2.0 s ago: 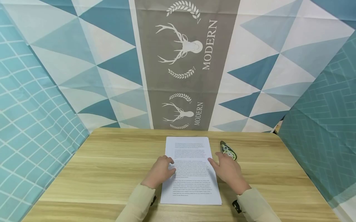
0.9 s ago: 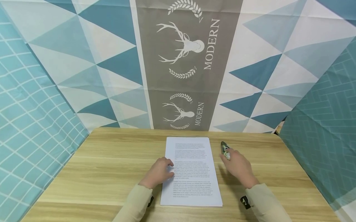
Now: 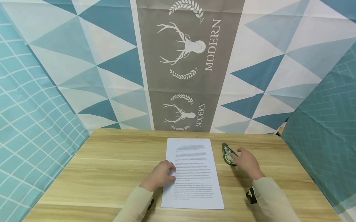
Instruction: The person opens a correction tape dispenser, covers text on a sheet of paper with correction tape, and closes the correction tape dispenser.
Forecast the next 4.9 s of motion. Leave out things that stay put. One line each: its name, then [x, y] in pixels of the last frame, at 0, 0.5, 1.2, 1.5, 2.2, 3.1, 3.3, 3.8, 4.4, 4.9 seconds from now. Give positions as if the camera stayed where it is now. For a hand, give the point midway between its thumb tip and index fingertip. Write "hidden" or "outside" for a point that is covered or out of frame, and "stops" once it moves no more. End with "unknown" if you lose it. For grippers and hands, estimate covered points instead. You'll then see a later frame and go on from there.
green and black correction tape dispenser: [229, 155] [229, 155] [229, 154] [228, 154] [228, 154] [223, 154] [223, 154] [220, 154] [215, 156] [209, 159]
small dark dispenser cap: [224, 145] [224, 144] [223, 144] [223, 145] [219, 146] [213, 147] [212, 147] [209, 148] [203, 151] [197, 155]
left hand: [171, 177] [171, 177] [171, 178] [171, 178] [171, 178] [170, 177] [170, 176] [171, 172] [173, 168] [175, 165]
right hand: [232, 153] [233, 154] [230, 160] [230, 159] [231, 154] [222, 152] [221, 152] [218, 152] [212, 155] [206, 158]

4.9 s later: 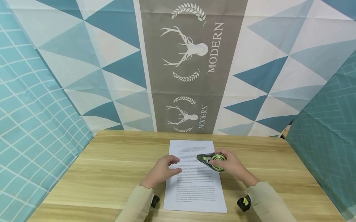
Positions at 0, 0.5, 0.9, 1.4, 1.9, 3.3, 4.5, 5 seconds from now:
green and black correction tape dispenser: [212, 161] [207, 163] [203, 164] [201, 164] [200, 165] [198, 167] [199, 165] [200, 168]
small dark dispenser cap: [199, 157] [194, 161] [190, 162] [188, 163] [186, 164] [185, 164] [184, 162] [186, 166]
left hand: [177, 167] [180, 166] [182, 165] [183, 166] [185, 166] [186, 167] [185, 165] [186, 169]
right hand: [209, 160] [203, 163] [200, 163] [197, 164] [196, 166] [194, 167] [195, 165] [196, 169]

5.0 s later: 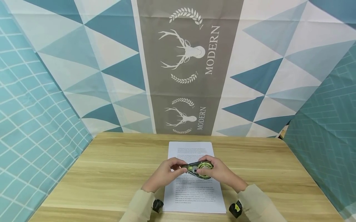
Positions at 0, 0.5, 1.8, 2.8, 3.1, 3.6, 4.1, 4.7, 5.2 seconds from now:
green and black correction tape dispenser: [199, 169] [199, 169] [210, 171] [213, 172] stops
small dark dispenser cap: [185, 166] [184, 167] [157, 167] [144, 171] stops
left hand: [184, 170] [182, 169] [152, 167] [139, 173] [137, 174] [137, 174] [137, 173] [136, 172] [138, 168]
right hand: [194, 170] [194, 169] [205, 169] [209, 171] stops

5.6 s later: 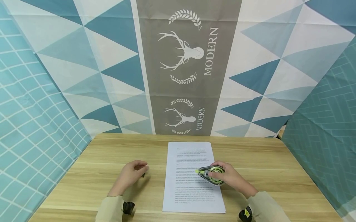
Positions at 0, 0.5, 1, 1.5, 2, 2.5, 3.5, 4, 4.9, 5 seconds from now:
green and black correction tape dispenser: [211, 174] [211, 175] [211, 175] [210, 175] [210, 176] [209, 177] [206, 178] [204, 179] [200, 180] [200, 180]
left hand: [143, 167] [153, 170] [164, 176] [169, 184] [172, 191] [173, 197] stops
right hand: [206, 172] [206, 174] [206, 174] [206, 174] [206, 175] [205, 177] [201, 178] [198, 181] [195, 183] [195, 184]

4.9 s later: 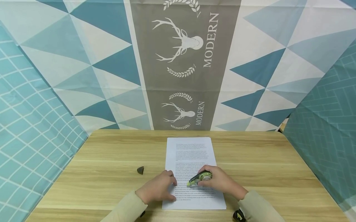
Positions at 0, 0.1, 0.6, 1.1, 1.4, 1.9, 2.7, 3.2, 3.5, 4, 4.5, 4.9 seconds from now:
right hand: [195, 182] [195, 182] [194, 183] [194, 180] [192, 179] [194, 179] [196, 180] [200, 180] [202, 181] [201, 181] stops

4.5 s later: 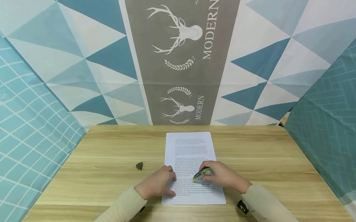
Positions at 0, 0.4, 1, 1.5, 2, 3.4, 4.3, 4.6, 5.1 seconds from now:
green and black correction tape dispenser: [202, 175] [201, 175] [204, 175] [207, 174] [210, 174] [219, 174] [224, 174] stops
right hand: [198, 178] [198, 178] [200, 178] [204, 177] [207, 178] [216, 177] [220, 177] stops

